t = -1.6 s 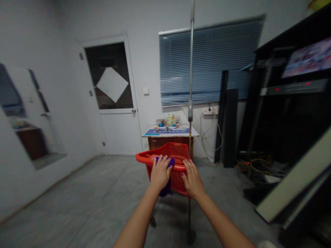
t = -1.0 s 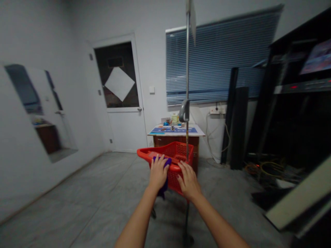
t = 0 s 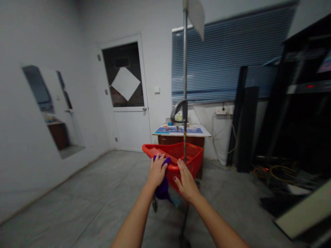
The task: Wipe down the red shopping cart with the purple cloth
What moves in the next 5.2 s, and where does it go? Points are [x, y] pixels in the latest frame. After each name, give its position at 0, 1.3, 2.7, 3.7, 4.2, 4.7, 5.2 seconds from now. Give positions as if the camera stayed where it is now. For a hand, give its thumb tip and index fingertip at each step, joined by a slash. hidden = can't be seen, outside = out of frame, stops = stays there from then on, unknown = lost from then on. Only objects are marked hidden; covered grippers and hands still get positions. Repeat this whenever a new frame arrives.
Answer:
red shopping cart: [177, 163] [177, 162] [182, 168] [183, 168] stops
purple cloth: [162, 180] [160, 179] [150, 175] [154, 177] [149, 164] [148, 159] [148, 156]
left hand: [167, 164]/[169, 159] [164, 165]/[166, 160] [156, 164]/[156, 158] [154, 162]/[155, 154] [158, 162]/[162, 153] [160, 158]/[166, 151] [158, 154]/[166, 147]
right hand: [175, 176]/[178, 161] [175, 165]/[177, 158] [166, 170]/[168, 161] [165, 168]/[164, 160] [164, 173]/[162, 162] [164, 176]/[163, 163] [162, 179]/[162, 164]

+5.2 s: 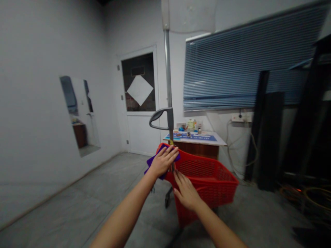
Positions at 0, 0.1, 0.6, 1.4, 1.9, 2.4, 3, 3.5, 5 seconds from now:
red shopping cart: [199, 180] [197, 181] [198, 181] [198, 181] [196, 180] [197, 181] [198, 179] [197, 178] [190, 183]
purple cloth: [160, 162] [160, 163] [160, 162] [164, 156] [165, 153] [166, 154] [164, 159] [162, 164] [161, 185]
left hand: [171, 161]/[179, 154] [172, 162]/[180, 156] [171, 165]/[181, 161] [172, 160]/[181, 156] [172, 154]/[180, 150] [174, 156]/[181, 150] [175, 163]/[183, 159] [178, 168]/[182, 164] [174, 177]/[173, 171]
right hand: [174, 188]/[174, 171] [174, 190]/[174, 173] [174, 196]/[176, 175] [174, 188]/[170, 171] [175, 191]/[170, 173] [175, 193]/[171, 173] [178, 193]/[174, 175] [188, 189]/[186, 174] [183, 190]/[182, 177]

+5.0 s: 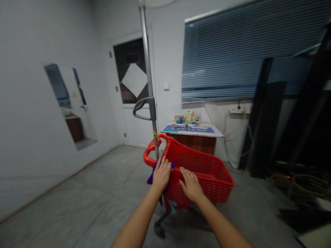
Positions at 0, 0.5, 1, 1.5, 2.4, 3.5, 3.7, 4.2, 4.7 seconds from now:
red shopping cart: [188, 174] [188, 173] [187, 173] [186, 175] [184, 174] [181, 173] stops
purple cloth: [159, 176] [159, 178] [160, 175] [156, 176] [161, 179] [167, 182] [174, 189] [178, 191] [179, 192]
left hand: [172, 168]/[171, 163] [170, 168]/[171, 162] [172, 169]/[173, 164] [168, 170]/[169, 165] [174, 173]/[175, 168] [180, 176]/[182, 172] [184, 179]/[186, 174] stops
right hand: [181, 180]/[180, 168] [186, 182]/[186, 169] [184, 184]/[185, 170] [180, 188]/[182, 173] [190, 190]/[193, 176] [187, 190]/[189, 175] [191, 190]/[191, 176] [194, 193]/[194, 178] [193, 193]/[194, 179]

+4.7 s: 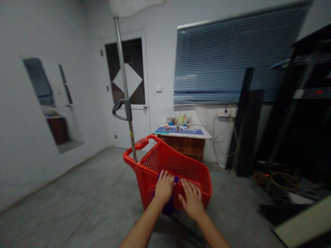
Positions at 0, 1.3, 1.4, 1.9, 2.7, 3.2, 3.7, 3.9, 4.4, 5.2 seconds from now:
purple cloth: [166, 194] [167, 186] [171, 190] [171, 192] [166, 187] [169, 191] [173, 194] [172, 191] [173, 194] [173, 197]
left hand: [174, 182]/[175, 178] [177, 179]/[179, 176] [180, 181]/[182, 177] [180, 182]/[181, 177] [177, 180]/[177, 175] [177, 182]/[179, 177] [180, 183]/[182, 178] [181, 184]/[183, 179] [179, 185]/[181, 178] [178, 188]/[182, 180]
right hand: [180, 194]/[181, 180] [184, 193]/[187, 180] [184, 193]/[187, 180] [186, 194]/[189, 180] [186, 198]/[191, 183] [190, 199]/[194, 184] [187, 200]/[191, 184] [186, 199]/[191, 184] [189, 199]/[191, 186] [185, 200]/[188, 187]

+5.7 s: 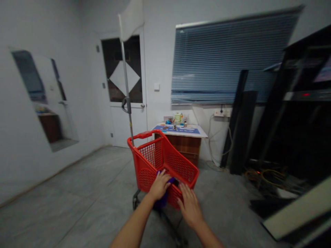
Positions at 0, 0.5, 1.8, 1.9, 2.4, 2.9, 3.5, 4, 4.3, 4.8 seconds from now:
red shopping cart: [161, 168] [161, 166] [162, 166] [163, 166] [162, 166] [163, 166] [164, 165] [162, 165] [163, 165] [167, 165]
purple cloth: [162, 192] [163, 192] [155, 199] [155, 199] [154, 201] [144, 199] [148, 200] [147, 200] [147, 199] [148, 194]
left hand: [169, 182]/[173, 177] [171, 183]/[174, 178] [164, 187]/[167, 182] [163, 187]/[166, 181] [161, 186]/[163, 180] [151, 185]/[155, 177] [156, 187]/[158, 182] [154, 189]/[156, 183] [156, 188]/[159, 182] [156, 185]/[159, 180]
right hand: [179, 198]/[180, 186] [180, 197]/[181, 184] [172, 194]/[172, 183] [172, 194]/[172, 182] [167, 194]/[170, 184] [160, 200]/[164, 184] [164, 200]/[169, 181] [166, 198]/[170, 181] [167, 197]/[171, 182] [164, 201]/[167, 183]

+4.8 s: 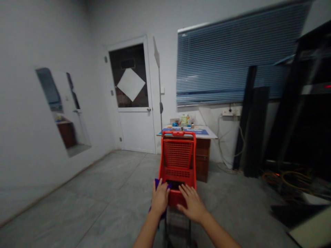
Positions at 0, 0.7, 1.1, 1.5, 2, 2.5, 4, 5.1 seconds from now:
red shopping cart: [177, 168] [181, 168] [180, 167] [179, 168] [178, 168] [179, 168] [183, 167] [186, 167]
purple cloth: [160, 198] [169, 203] [163, 198] [169, 203] [168, 204] [167, 203] [170, 207] [171, 204]
left hand: [168, 189]/[170, 184] [174, 188]/[176, 183] [168, 186]/[169, 184] [175, 191]/[176, 185] [173, 190]/[175, 185] [171, 187]/[172, 184] [176, 191]/[177, 188] [177, 190]/[178, 185]
right hand: [176, 205]/[179, 187] [178, 205]/[181, 187] [179, 203]/[182, 185] [183, 205]/[185, 186] [180, 204]/[182, 186] [182, 201]/[185, 185] [181, 204]/[183, 187] [184, 201]/[185, 186]

